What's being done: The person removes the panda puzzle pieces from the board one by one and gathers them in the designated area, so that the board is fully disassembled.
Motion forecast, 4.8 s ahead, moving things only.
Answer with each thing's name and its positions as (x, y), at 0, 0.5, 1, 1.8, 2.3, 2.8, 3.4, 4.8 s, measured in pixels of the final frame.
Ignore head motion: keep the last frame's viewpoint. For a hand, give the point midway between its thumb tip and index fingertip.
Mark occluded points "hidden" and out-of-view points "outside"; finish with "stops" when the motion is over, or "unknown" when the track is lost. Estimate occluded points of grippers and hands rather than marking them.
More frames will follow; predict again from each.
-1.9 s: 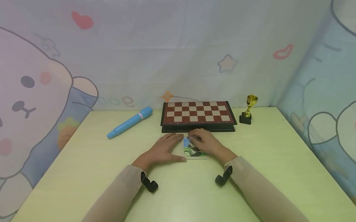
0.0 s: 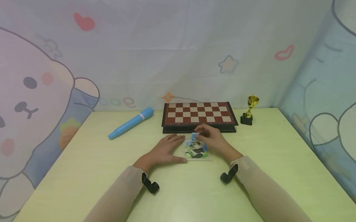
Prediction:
blue sky corner puzzle piece: (195, 136) (213, 137) (217, 140) stops
right hand: (193, 132) (210, 133) (213, 136) (213, 137) (193, 141) (186, 141) (190, 138) (191, 138)

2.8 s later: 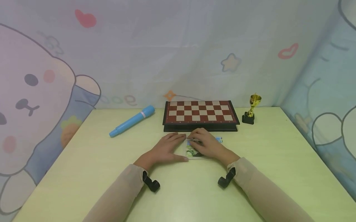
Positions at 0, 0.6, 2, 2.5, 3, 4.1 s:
panda face puzzle piece: (197, 141) (196, 140) (197, 139) (197, 140) (197, 140) (228, 139)
right hand: (187, 140) (191, 137) (192, 137) (193, 138) (193, 137) (224, 135)

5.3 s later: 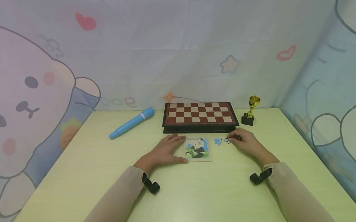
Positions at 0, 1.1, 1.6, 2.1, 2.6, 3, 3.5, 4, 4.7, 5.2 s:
right hand: (224, 137) (197, 139) (197, 139) (198, 139) (198, 139) (199, 138) (198, 138) (197, 139) stops

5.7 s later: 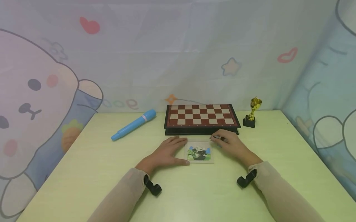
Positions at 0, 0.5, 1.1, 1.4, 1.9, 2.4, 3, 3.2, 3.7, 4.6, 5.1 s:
panda ear and sky corner puzzle piece: (216, 137) (242, 138) (241, 142) stops
blue and green bamboo puzzle piece: (191, 150) (191, 150) (191, 150) (191, 150) (191, 150) (191, 150) (191, 150) (190, 150) (190, 149) (195, 146) (208, 145)
right hand: (209, 137) (233, 137) (234, 138) (234, 138) (234, 138) (225, 137) (190, 147) (189, 148) (189, 147) (193, 144) (205, 143)

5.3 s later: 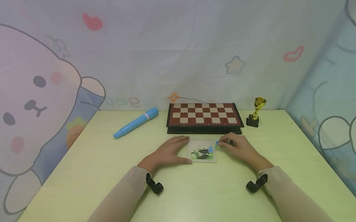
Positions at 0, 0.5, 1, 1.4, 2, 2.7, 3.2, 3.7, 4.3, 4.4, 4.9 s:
blue and green bamboo puzzle piece: (219, 144) (226, 150) (224, 151) (224, 152) (223, 152) (223, 151) hidden hidden hidden hidden hidden
right hand: (215, 142) (222, 148) (220, 149) (220, 149) (220, 149) (220, 148) (215, 147) (196, 146) stops

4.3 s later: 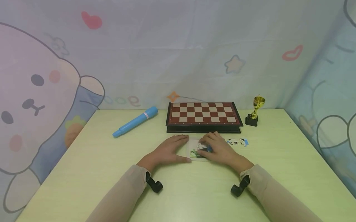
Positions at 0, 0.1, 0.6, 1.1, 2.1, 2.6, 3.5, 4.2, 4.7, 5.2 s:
black and white panda body puzzle piece: (202, 147) (202, 147) (202, 147) (202, 147) (236, 149) stops
right hand: (196, 146) (196, 146) (196, 145) (197, 144) (230, 141) (231, 143) stops

